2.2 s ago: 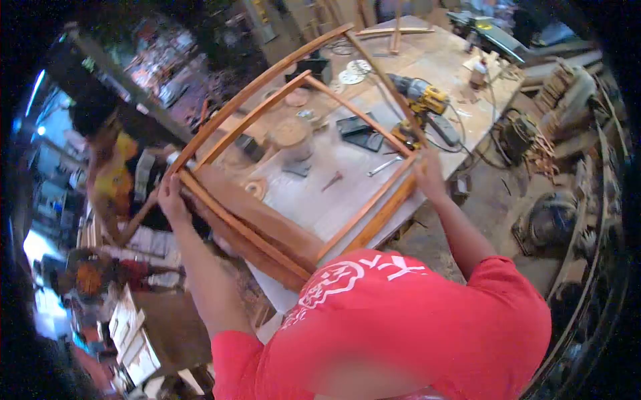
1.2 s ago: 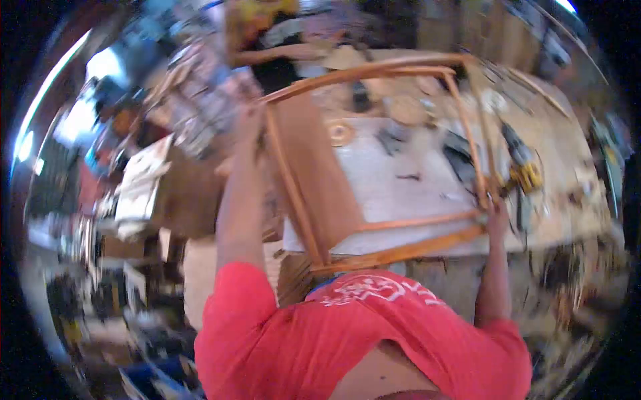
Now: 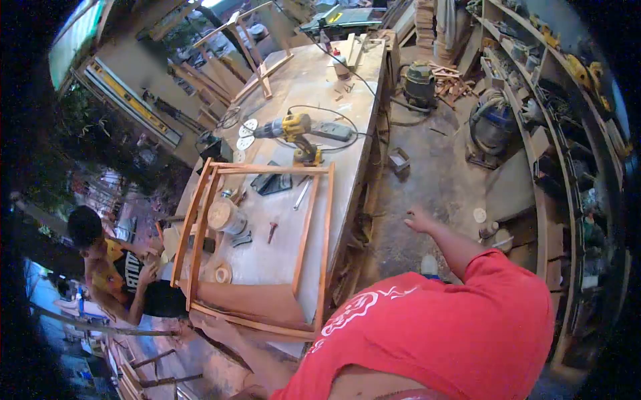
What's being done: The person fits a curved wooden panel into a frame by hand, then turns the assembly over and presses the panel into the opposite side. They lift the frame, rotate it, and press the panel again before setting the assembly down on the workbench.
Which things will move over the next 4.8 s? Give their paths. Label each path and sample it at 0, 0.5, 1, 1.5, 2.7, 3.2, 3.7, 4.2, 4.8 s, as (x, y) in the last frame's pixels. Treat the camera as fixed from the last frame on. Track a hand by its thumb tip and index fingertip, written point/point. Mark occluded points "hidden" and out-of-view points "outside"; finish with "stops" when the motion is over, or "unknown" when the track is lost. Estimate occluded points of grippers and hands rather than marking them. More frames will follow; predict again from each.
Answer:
left hand: (213, 312)/(198, 313) (372, 211)/(358, 199) (412, 142)/(406, 130) (414, 78)/(411, 73) (422, 104)/(417, 110) (460, 149)/(458, 155) (490, 166)/(492, 169) (487, 173)/(490, 180) (462, 209)/(466, 218)
right hand: (402, 222)/(406, 212) (478, 230)/(480, 227) (491, 210)/(493, 212) (482, 129)/(483, 133) (402, 69)/(402, 71) (420, 91)/(418, 94) (436, 125)/(436, 132) (419, 169)/(418, 172) (378, 197)/(377, 206)

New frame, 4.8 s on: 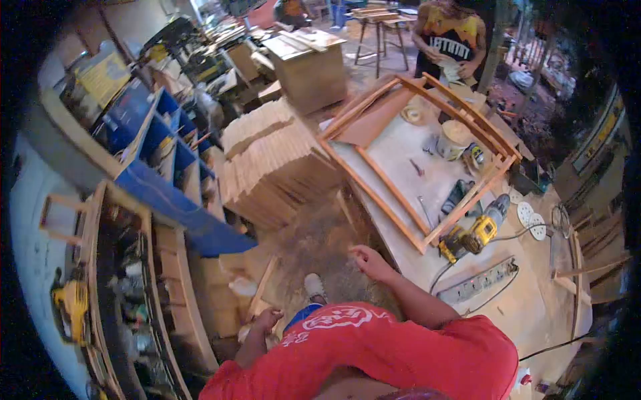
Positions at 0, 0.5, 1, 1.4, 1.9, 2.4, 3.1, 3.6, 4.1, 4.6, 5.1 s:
large curved wooden frame: (421, 160) (421, 160) (421, 160) (412, 153) (420, 158) (420, 168) (415, 173) (417, 168) (414, 169) (411, 168) (409, 163)
flexible brown panel: (373, 120) (373, 120) (373, 120) (373, 120) (374, 111) (374, 106) (369, 114) stops
left hand: (284, 315)/(279, 313) (275, 220)/(275, 218) (310, 146)/(308, 138) (339, 100)/(341, 91) (352, 107)/(359, 100) (354, 101)/(361, 101) (344, 115)/(349, 109) (333, 128)/(333, 125) (329, 130)/(334, 125) (328, 127)/(332, 122) (326, 125)/(328, 118)
right hand: (357, 258)/(353, 249) (346, 186)/(347, 184) (356, 157)/(357, 158) (348, 142)/(354, 137) (351, 131)/(362, 129) (346, 112)/(358, 116) (337, 132)/(341, 138) (327, 138)/(332, 146) (329, 144)/(335, 150) (328, 136)/(334, 143) (329, 136)/(336, 142)

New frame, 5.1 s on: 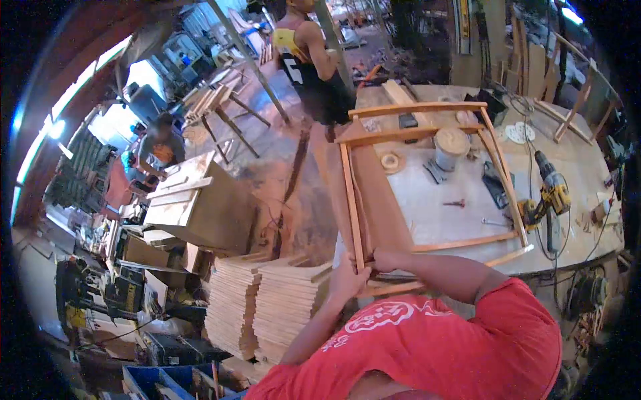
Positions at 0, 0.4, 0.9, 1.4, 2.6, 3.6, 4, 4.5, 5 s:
flexible brown panel: (371, 205) (377, 204) (373, 201) (374, 198) (394, 177) (384, 177) (384, 176) (380, 176) (375, 197)
left hand: (368, 268)/(353, 258) (371, 267)/(361, 251) (369, 266)/(356, 252) (371, 258)/(361, 252) (361, 198)/(367, 206) (370, 204)/(359, 207) (375, 210)/(363, 209) (371, 214)/(359, 210) (365, 148)/(361, 158)
right hand: (365, 269)/(371, 264) (368, 266)/(386, 267) (366, 240)/(372, 237) (363, 240)/(366, 230) (358, 202)/(358, 201) (352, 163)/(349, 158) (353, 159)/(348, 154) (348, 150)/(346, 143) (347, 154)/(345, 153)

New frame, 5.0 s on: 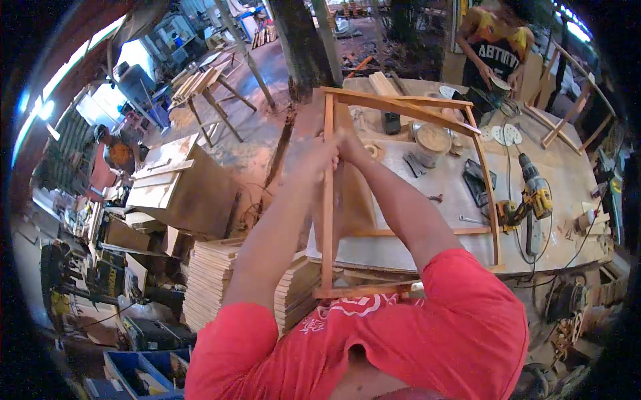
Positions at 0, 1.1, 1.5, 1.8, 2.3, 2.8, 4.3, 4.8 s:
large curved wooden frame: (413, 198) (417, 197) (428, 191) (423, 206) (412, 251) (467, 330) outside hidden
flexible brown panel: (343, 185) (349, 183) (349, 166) stops
left hand: (341, 136)/(337, 146) (358, 156)/(344, 153) (362, 146)/(353, 136) (343, 166)/(340, 159) (361, 232)/(362, 222) (464, 324)/(459, 314) (433, 329)/(434, 321) (333, 200)/(328, 190)
right hand: (325, 141)/(323, 140) (342, 120)/(345, 116) (361, 162)/(367, 156) (410, 208)/(414, 191) (442, 282)/(448, 263) (455, 343)/(454, 331) outside (457, 300)/(454, 296)

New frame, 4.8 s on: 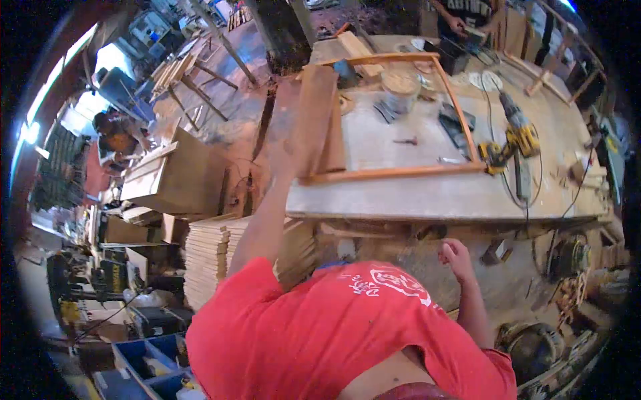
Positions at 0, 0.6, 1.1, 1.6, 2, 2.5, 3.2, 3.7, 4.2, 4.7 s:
smaller wooden frame: (389, 118) (385, 120) (386, 132) (377, 131) (377, 130) (386, 133) (386, 131) (389, 123) (383, 134) (381, 135)
flexible brown panel: (319, 120) (353, 108) (360, 116) (333, 119) (334, 135) (341, 140) (340, 129) (324, 121) (308, 133) (303, 138)
left hand: (302, 150)/(296, 142) (322, 134)/(319, 122) (315, 130)/(310, 126) (304, 119)/(302, 112) (305, 107)/(306, 102) (296, 135)/(304, 135) (291, 105)/(310, 104) (283, 54)/(293, 54) (279, 60)/(286, 64) (278, 66)/(283, 69)
right hand: (444, 247)/(442, 244) (376, 111)/(385, 97) (404, 110)/(407, 92) (361, 128)/(353, 116) (316, 126)/(315, 119) (294, 123)/(303, 120) (280, 126)/(288, 117) (285, 140)/(299, 123) (278, 145)/(291, 130) (277, 150)/(289, 136)

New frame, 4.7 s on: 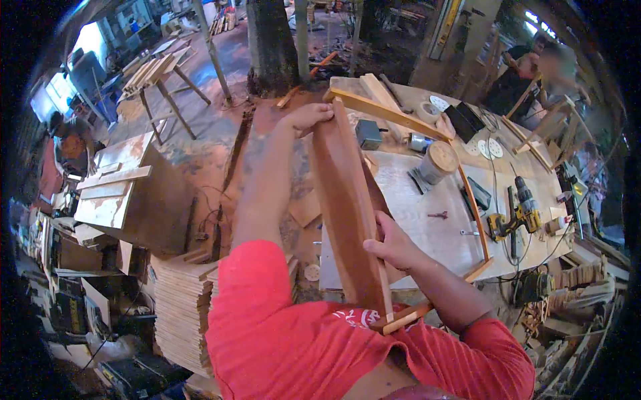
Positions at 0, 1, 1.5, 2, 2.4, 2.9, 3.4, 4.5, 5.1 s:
smaller wooden frame: (419, 208) (415, 205) (423, 200) (421, 211) (421, 226) (418, 217) (416, 218) (419, 212) (410, 207)
flexible brown panel: (343, 205) (330, 201) (341, 190) (333, 196) (322, 236) (323, 241) (328, 244) (333, 241) (329, 226)
left hand: (335, 113)/(337, 117) (328, 123)/(316, 123) (341, 288)/(345, 293) (340, 258)/(368, 247) (345, 264)/(345, 266) (325, 269)/(328, 270) (307, 266)/(307, 260) (306, 277)/(307, 282) (340, 137)/(330, 136)
right hand: (364, 244)/(364, 221) (361, 240)/(359, 214) (369, 216)/(369, 195) (356, 202)/(353, 187) (373, 312)/(362, 290) (371, 307)/(368, 286) (368, 309)/(367, 290) (365, 304)/(363, 284) (359, 292)/(364, 289)

